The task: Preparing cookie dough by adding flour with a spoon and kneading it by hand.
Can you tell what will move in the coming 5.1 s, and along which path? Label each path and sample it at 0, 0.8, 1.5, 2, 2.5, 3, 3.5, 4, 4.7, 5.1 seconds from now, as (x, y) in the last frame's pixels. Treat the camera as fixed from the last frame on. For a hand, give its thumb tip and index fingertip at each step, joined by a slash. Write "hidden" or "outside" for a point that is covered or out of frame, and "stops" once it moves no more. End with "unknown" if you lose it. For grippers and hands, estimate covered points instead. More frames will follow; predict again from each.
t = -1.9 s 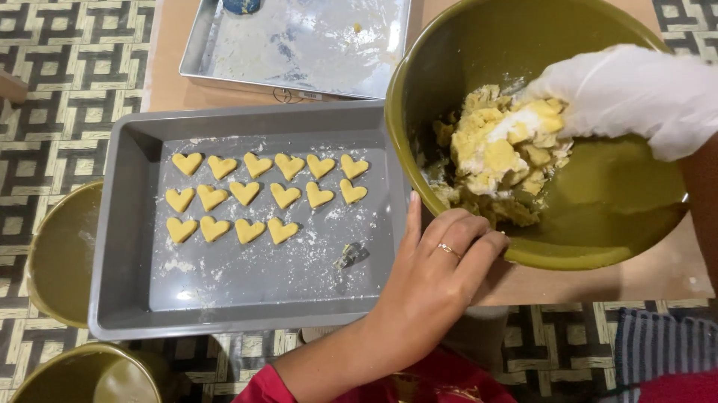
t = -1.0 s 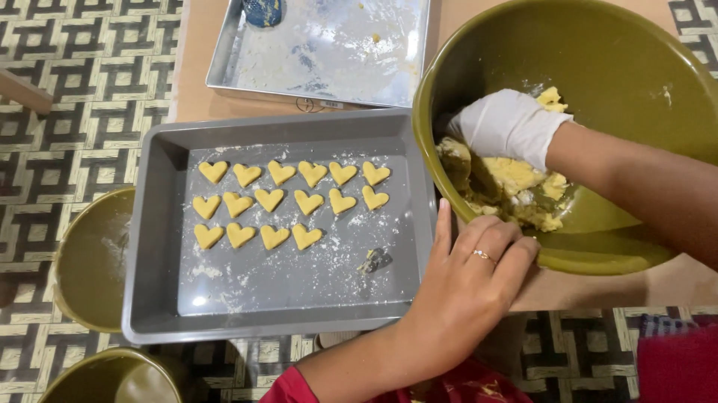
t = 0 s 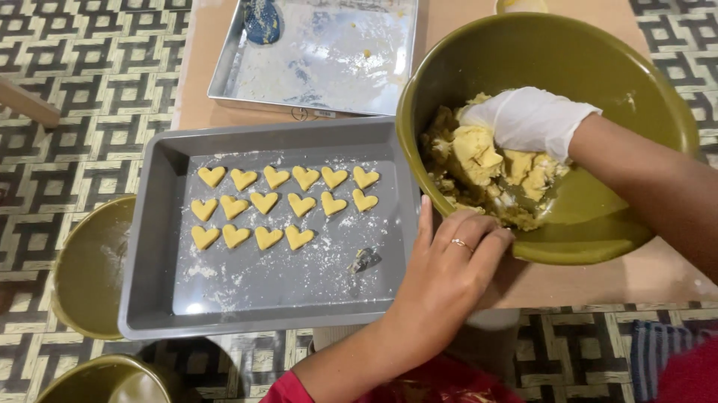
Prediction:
yellow cookie dough: (491, 162) (489, 150) (477, 153) (485, 165) (491, 151) (503, 161) (499, 160) (494, 168) (504, 180) (513, 185)
right hand: (484, 133)/(476, 135) (490, 126)/(482, 110) (492, 184)/(438, 149) (463, 137)/(455, 138) (501, 73)/(490, 82) (454, 107)/(462, 121) (496, 121)/(499, 124) (436, 131)/(458, 135) (445, 159)/(461, 160) (508, 187)/(471, 156)

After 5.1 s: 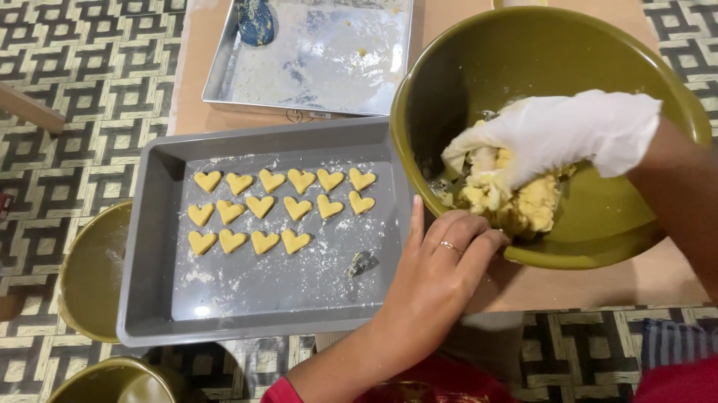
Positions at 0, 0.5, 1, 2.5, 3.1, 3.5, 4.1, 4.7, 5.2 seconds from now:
yellow cookie dough: (507, 190) (486, 180) (491, 181) (490, 179) (486, 163) (490, 163) (473, 163) (484, 163) (480, 163)
left hand: (488, 265)/(496, 235) (485, 259)/(490, 230) (488, 266)/(495, 237) (488, 261)/(494, 229) (481, 257)/(486, 224) (484, 256)/(490, 224) (489, 251)/(490, 220) (483, 259)/(490, 227) (484, 254)/(490, 223)
right hand: (502, 192)/(465, 161) (507, 212)/(450, 152) (480, 149)/(475, 149) (492, 145)/(479, 143) (554, 224)/(531, 117) (547, 167)/(536, 136) (489, 170)/(452, 138) (487, 147)/(466, 134) (445, 146)/(458, 137)

